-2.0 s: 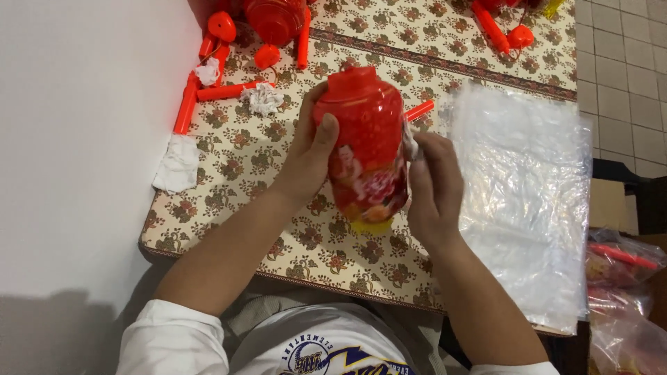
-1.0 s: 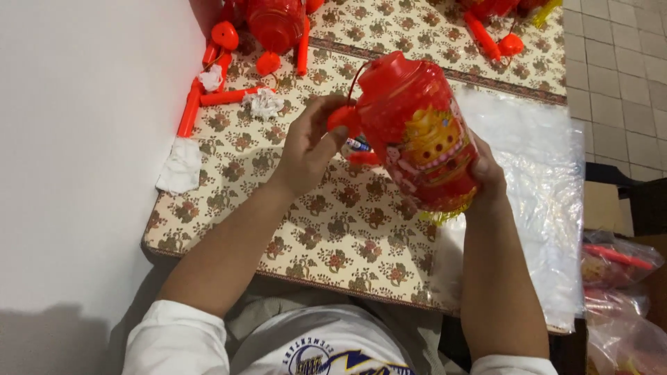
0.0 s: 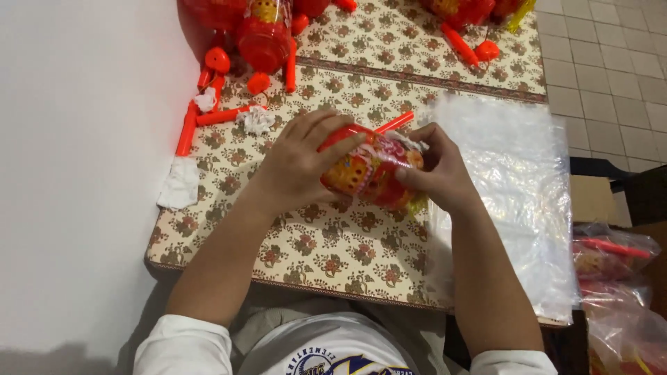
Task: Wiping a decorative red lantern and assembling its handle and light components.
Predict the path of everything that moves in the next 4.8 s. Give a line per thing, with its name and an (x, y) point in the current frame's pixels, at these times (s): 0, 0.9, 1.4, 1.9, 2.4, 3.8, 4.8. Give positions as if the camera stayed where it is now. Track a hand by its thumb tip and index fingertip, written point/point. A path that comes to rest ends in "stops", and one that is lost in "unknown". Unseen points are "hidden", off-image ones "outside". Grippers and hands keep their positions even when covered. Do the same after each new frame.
red decorative lantern with yellow tassel: (367, 169) (346, 121) (358, 129) (361, 126) (346, 118) (311, 167) (280, 164)
white wiping tissue: (409, 142) (401, 140) (422, 110) (418, 140) (374, 136) (340, 162) (356, 183)
left hand: (352, 194)/(365, 137) (346, 163)/(329, 101) (347, 192)/(328, 108) (354, 178)/(334, 117) (367, 174)/(316, 86) (304, 213)/(318, 150) (279, 210)/(281, 132)
right hand: (392, 181)/(406, 147) (391, 160)/(403, 135) (456, 137)/(402, 122) (393, 157)/(411, 112) (375, 171)/(382, 128) (341, 224)/(335, 156) (364, 190)/(353, 179)

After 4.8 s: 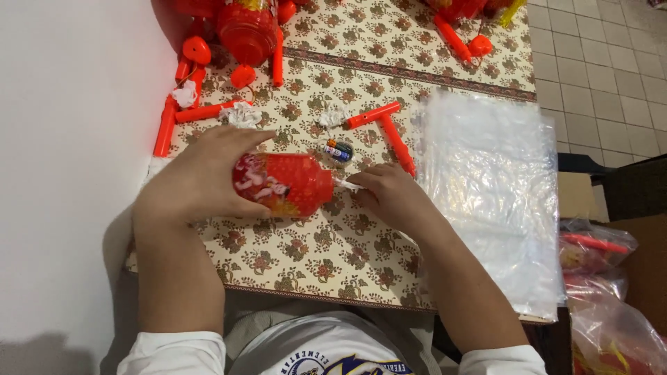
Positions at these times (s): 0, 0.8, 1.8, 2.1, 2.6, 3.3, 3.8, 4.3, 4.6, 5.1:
red decorative lantern with yellow tassel: (276, 184) (226, 164) stops
white wiping tissue: (349, 185) (341, 184) (365, 167) (353, 166) (348, 167) (346, 169) (346, 176) (362, 185) (354, 173) (349, 167)
small red lantern cap on a wire: hidden (351, 196) (353, 172) (342, 171) (339, 159) (343, 160) (356, 174) stops
left hand: (270, 219)/(270, 134) (306, 193)/(319, 178) (340, 181)/(348, 155) (327, 183)/(336, 161) (327, 181)/(338, 156) (347, 176)/(344, 159) (333, 175)/(346, 164) (364, 191)/(367, 171) (352, 184)/(351, 166) (349, 180)/(342, 170)
right hand: (357, 193)/(346, 181) (351, 208)/(340, 185) (353, 181)/(353, 163) (355, 176)/(348, 157) (350, 178)/(339, 172) (353, 187)/(363, 136) (359, 189)/(352, 177) (358, 193)/(365, 190) (357, 189)/(352, 177) (361, 185)/(354, 169)

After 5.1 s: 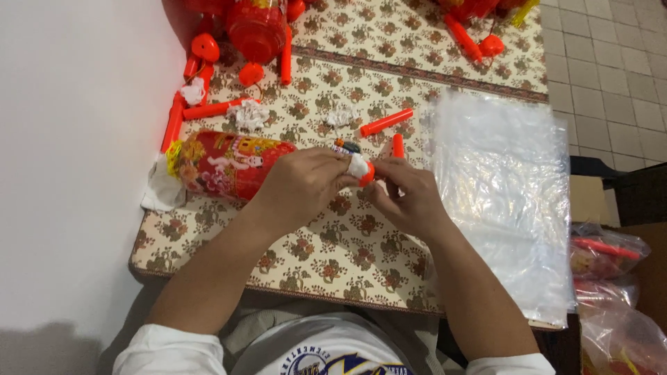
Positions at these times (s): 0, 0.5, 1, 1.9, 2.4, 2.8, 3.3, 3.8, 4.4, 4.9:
white wiping tissue: (356, 166) (373, 172) (362, 173) (375, 176) (365, 180) (365, 177) (369, 178) (370, 176) (365, 165) (361, 161)
small red lantern cap on a wire: (367, 173) (360, 192) (349, 189) (357, 190) (350, 191) (351, 187) (350, 187) (348, 188) (354, 183) (359, 179)
left hand: (356, 179)/(350, 168) (361, 194)/(373, 170) (353, 194)/(367, 165) (366, 202)/(376, 166) (362, 207)/(368, 165) (360, 196)/(366, 168) (346, 177)/(372, 165) (361, 197)/(376, 161) (358, 184)/(357, 164) (342, 178)/(348, 165)
right hand: (368, 184)/(361, 168) (377, 173)/(370, 180) (370, 175)/(364, 175) (373, 182)/(379, 186) (369, 186)/(370, 187) (379, 177)/(370, 178) (360, 188)/(367, 190) (363, 185)/(373, 192) (368, 181)/(366, 179) (362, 186)/(372, 155)

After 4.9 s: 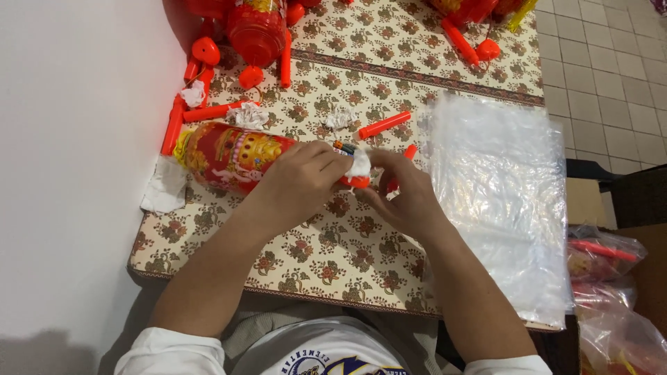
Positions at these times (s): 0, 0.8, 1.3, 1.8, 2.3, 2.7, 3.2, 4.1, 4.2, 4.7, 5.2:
white wiping tissue: (359, 164) (365, 174) (404, 154) hidden hidden hidden (373, 173) (358, 161) stops
small red lantern cap on a wire: (356, 181) (355, 181) (333, 162) (320, 167) hidden hidden hidden hidden hidden hidden hidden
red tube handle with wire: (405, 159) (405, 159) (405, 159) (365, 177) (368, 178) (370, 191) (370, 190) (339, 176) stops
left hand: (340, 180)/(346, 167) (332, 190)/(364, 145) (335, 173)/(352, 129) (332, 167)/(334, 157) (330, 176)/(343, 155) (353, 187)/(359, 175) (350, 184)/(356, 178) (347, 177)/(347, 168) stops
right hand: (360, 188)/(369, 157) (359, 188)/(367, 167) (399, 154)/(403, 152) (375, 187)/(354, 165) (361, 187)/(360, 169) (363, 189)/(353, 160) (371, 180)/(369, 162) (368, 178)/(358, 169) stops

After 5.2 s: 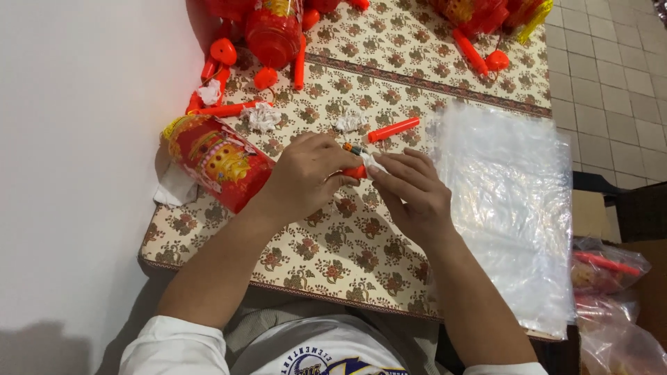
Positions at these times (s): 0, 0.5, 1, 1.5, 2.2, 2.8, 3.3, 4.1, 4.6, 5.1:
white wiping tissue: (372, 162) (373, 159) (378, 159) (380, 157) (399, 160) (396, 154) (400, 169) (372, 162) (374, 157) (379, 156)
red tube handle with wire: (356, 172) (366, 166) (364, 165) (370, 164) (365, 159) (360, 154) (364, 164) (358, 168) (364, 164) (369, 163)
left hand: (360, 181)/(357, 166) (361, 180)/(356, 159) (362, 179)/(354, 162) (359, 177)/(356, 159) (347, 165)/(345, 154) (351, 163)/(342, 148) (356, 161)/(352, 142) (365, 184)/(361, 164) (359, 173)/(357, 159) (358, 169)/(358, 162)
right hand: (377, 180)/(366, 170) (378, 173)/(376, 179) (383, 174)/(372, 169) (384, 171)/(379, 155) (405, 164)/(391, 152) (395, 164)/(392, 144) (394, 174)/(389, 155) (379, 176)/(370, 158) (378, 174)/(372, 166) (385, 172)/(378, 164)

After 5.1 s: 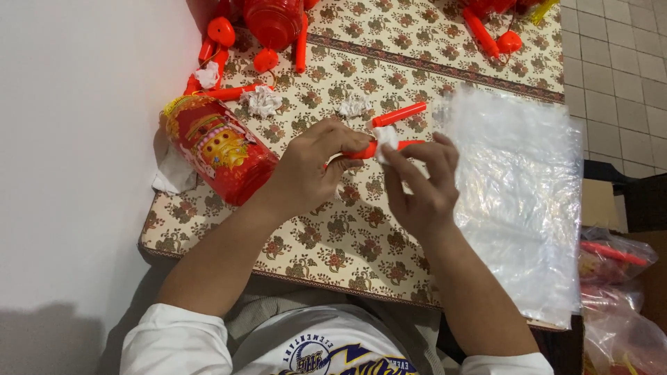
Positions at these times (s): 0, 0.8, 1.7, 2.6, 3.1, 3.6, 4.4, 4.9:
white wiping tissue: (385, 142) (412, 151) (417, 156) (417, 156) (417, 156) (417, 156) (417, 156) hidden
red tube handle with wire: (373, 149) (363, 155) (370, 178) (376, 176) stops
left hand: (362, 156)/(362, 148) (346, 166)/(346, 162) (358, 186)/(357, 168) (360, 177)/(354, 167) (362, 176)/(355, 166) (365, 177)/(358, 167) (362, 176)/(360, 159) (362, 175)/(359, 159)
right hand: (390, 158)/(382, 150) (424, 154)/(417, 145) (371, 188)/(364, 177) (368, 185)/(365, 171) (369, 182)/(369, 167) (369, 184)/(373, 166) (369, 174)/(367, 162) (372, 176)/(371, 162)

